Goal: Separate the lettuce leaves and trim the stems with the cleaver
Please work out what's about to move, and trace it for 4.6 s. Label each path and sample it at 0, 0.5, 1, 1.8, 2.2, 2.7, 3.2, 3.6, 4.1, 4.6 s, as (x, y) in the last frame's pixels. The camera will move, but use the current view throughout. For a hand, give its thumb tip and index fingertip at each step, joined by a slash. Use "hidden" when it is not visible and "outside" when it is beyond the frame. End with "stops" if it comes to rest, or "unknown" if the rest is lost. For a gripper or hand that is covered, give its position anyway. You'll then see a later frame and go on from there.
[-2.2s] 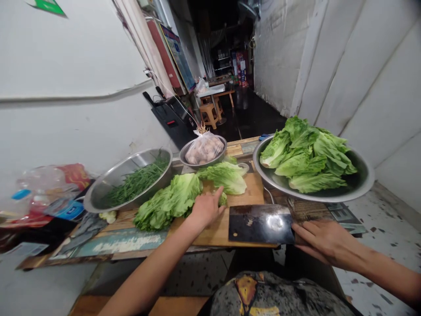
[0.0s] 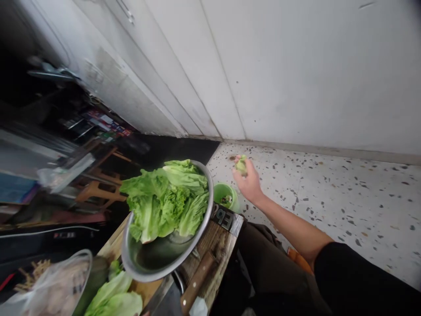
cleaver with wooden handle: (172, 298) (172, 298) (172, 298) (172, 298) (172, 298) (172, 298) (172, 298) (172, 298) (176, 303) outside
large lettuce head: (148, 202) (148, 202) (160, 187) (131, 200) (136, 192) (7, 246) outside hidden outside outside
right hand: (232, 172)/(233, 160) (191, 172)/(193, 156) (160, 222)/(128, 228) (152, 218)/(85, 251) (144, 222)/(106, 229) outside outside/(42, 277) outside (205, 282)/(181, 289) outside/(184, 309)

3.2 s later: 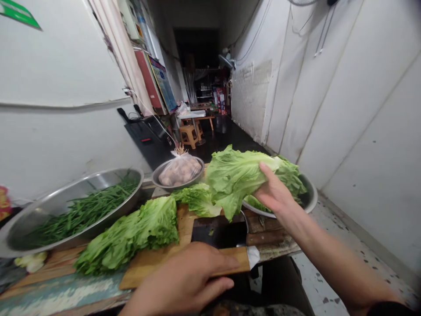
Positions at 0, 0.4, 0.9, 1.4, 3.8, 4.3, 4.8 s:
cleaver with wooden handle: (234, 233) (234, 233) (233, 232) (254, 227) (247, 219) (254, 230) (238, 227)
large lettuce head: (243, 176) (180, 268) (178, 286) (178, 283) (135, 218) stops
lettuce stem piece: hidden hidden hidden hidden (207, 227) (210, 230) (184, 228)
left hand: (234, 268)/(246, 246) (211, 271)/(213, 211) (191, 258)/(186, 218) (199, 253)/(190, 229) (156, 196)/(146, 179) (212, 237)/(216, 219) (192, 231)/(187, 216)
right hand: (257, 162)/(250, 161) (199, 236)/(200, 222) (265, 243)/(246, 229) (282, 245)/(278, 239) (265, 241)/(263, 229) (281, 256)/(274, 239) (260, 241)/(253, 230)

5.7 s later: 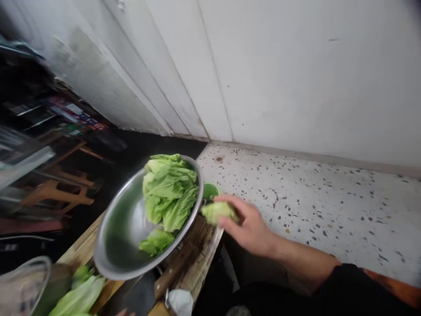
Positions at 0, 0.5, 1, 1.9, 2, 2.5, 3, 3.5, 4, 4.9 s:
cleaver with wooden handle: (146, 288) (146, 288) (146, 288) (146, 288) (146, 288) (146, 288) (146, 288) (140, 308) outside outside
small pale lettuce head: hidden hidden (157, 183) (125, 210) (120, 213) (51, 263) outside outside outside outside
right hand: (216, 221)/(211, 204) (187, 158)/(186, 149) (160, 214)/(155, 218) unknown

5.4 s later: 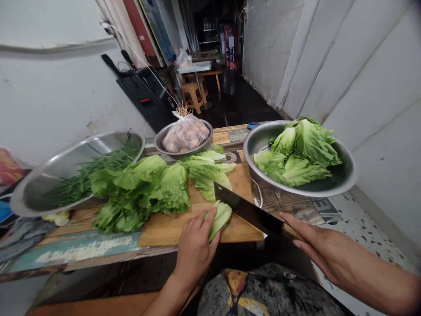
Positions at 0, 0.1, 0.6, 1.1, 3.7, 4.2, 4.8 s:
cleaver with wooden handle: (253, 213) (255, 213) (282, 208) (276, 204) (251, 197) stops
small pale lettuce head: (219, 219) (211, 215) (196, 166) (188, 168) stops
lettuce head: (304, 171) (304, 171) (304, 171) (304, 171) (304, 171) (304, 171) (293, 171)
left hand: (216, 228)/(215, 209) (208, 226)/(207, 206) (204, 170)/(199, 157) (222, 197)/(223, 201) unknown
right hand: (297, 240)/(275, 209) (299, 239)/(277, 211) (327, 245)/(309, 215) (312, 244)/(299, 224) (274, 184)/(258, 157) (291, 134)/(288, 131) (304, 186)/(279, 170)

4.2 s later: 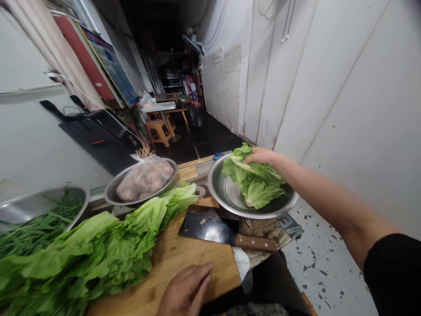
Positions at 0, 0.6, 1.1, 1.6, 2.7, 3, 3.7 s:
cleaver with wooden handle: (220, 231) (220, 231) (220, 231) (220, 231) (229, 244) (228, 244) (220, 246)
lettuce head: (262, 191) (255, 195) (251, 172) (194, 281) (194, 255) (194, 255) (190, 261)
left hand: (207, 279)/(216, 267) (210, 280)/(218, 270) (216, 253)/(209, 223) (191, 300)/(182, 239) (194, 272)/(183, 234) (195, 274)/(183, 236) (188, 282)/(179, 240)
right hand: (244, 164)/(242, 162) (267, 206)/(245, 196) (256, 177)/(239, 157) (191, 307)/(184, 253) (261, 273)/(257, 271) (259, 276)/(262, 279) (248, 272)/(248, 270)

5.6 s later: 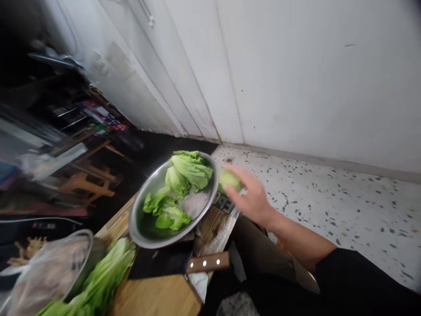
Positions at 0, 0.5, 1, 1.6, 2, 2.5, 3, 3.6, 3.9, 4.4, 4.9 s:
cleaver with wooden handle: (176, 262) (176, 262) (176, 262) (176, 262) (176, 262) (176, 262) (171, 263) (166, 264) (162, 271) outside outside
lettuce head: hidden hidden outside outside (94, 276) outside stops
large lettuce head: (193, 169) (193, 169) (189, 171) (187, 174) (186, 176) (150, 209) outside outside outside outside outside
right hand: (226, 186)/(221, 169) (226, 166)/(226, 160) (179, 180)/(183, 156) (180, 175)/(183, 162) (178, 175)/(181, 166) (146, 205)/(146, 178) outside/(29, 306) (200, 270)/(181, 258) (193, 289)/(173, 269) outside outside

